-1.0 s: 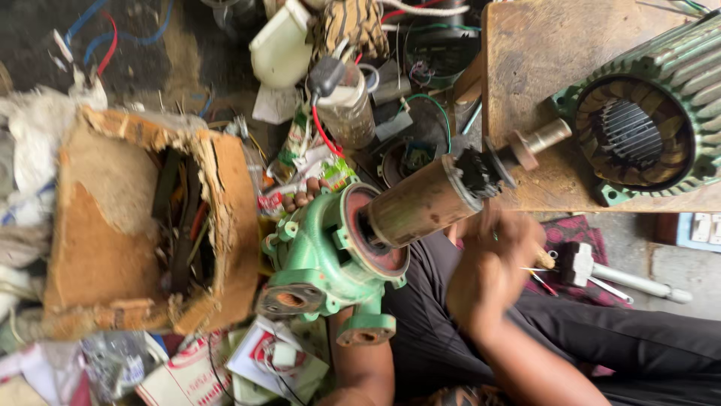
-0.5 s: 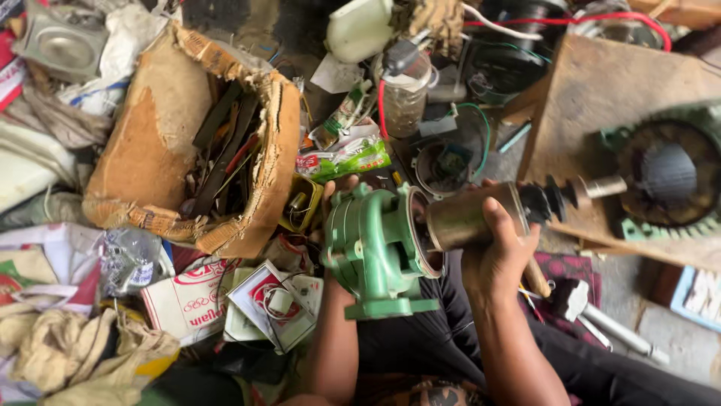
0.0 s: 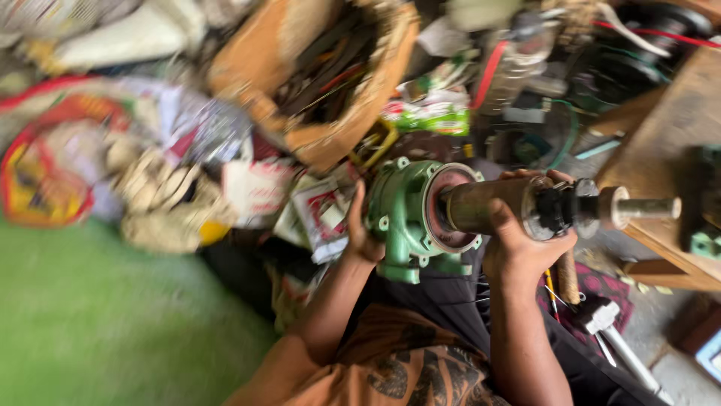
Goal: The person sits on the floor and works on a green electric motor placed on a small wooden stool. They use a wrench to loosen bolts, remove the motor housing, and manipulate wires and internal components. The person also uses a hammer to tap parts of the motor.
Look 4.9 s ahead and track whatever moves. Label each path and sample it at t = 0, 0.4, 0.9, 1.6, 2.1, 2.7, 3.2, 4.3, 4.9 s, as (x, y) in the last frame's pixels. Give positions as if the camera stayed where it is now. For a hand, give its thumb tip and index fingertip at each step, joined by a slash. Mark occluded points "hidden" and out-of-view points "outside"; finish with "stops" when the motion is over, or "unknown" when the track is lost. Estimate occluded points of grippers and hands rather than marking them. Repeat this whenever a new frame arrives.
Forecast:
green pump head with rotor shaft: (462, 211) (413, 199) (439, 185) (429, 188) (433, 188) (444, 182) (436, 176) (440, 194) (440, 194)
thin dark wire: hidden hidden hidden hidden hidden hidden hidden (501, 333) (410, 263)
left hand: (359, 186)/(400, 181) (347, 200)/(379, 185) (371, 181)/(402, 177) (375, 195)/(401, 199) (373, 197)/(392, 208) (416, 194)/(407, 188) (422, 188)/(410, 185) (484, 327)/(478, 317) (330, 190)/(327, 195)
right hand: (490, 205)/(548, 175) (410, 182)/(453, 138) (454, 159)/(499, 131) (437, 165)/(477, 142) (442, 155)/(481, 137) (456, 130)/(476, 120) (448, 134)/(479, 123) (518, 347)/(528, 339) (473, 326)/(473, 306)

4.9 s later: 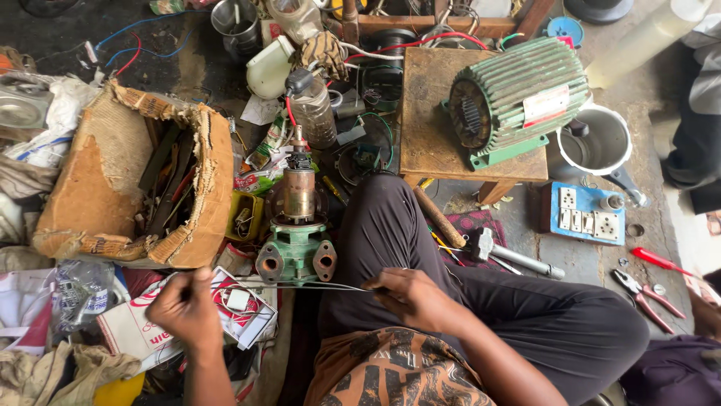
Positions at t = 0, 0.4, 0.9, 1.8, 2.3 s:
green ribbed motor housing: (518, 99) (518, 99) (518, 99) (498, 84) (499, 87)
thin dark wire: (304, 285) (200, 304) hidden hidden hidden
left hand: (204, 268)/(206, 274) (69, 316)/(74, 325) (227, 215)/(214, 215) (469, 130)/(444, 108) (450, 139)/(431, 106)
right hand: (376, 302)/(367, 287) (360, 331)/(347, 307) (465, 252)/(467, 247) (495, 144)/(546, 66) (562, 231)/(616, 200)

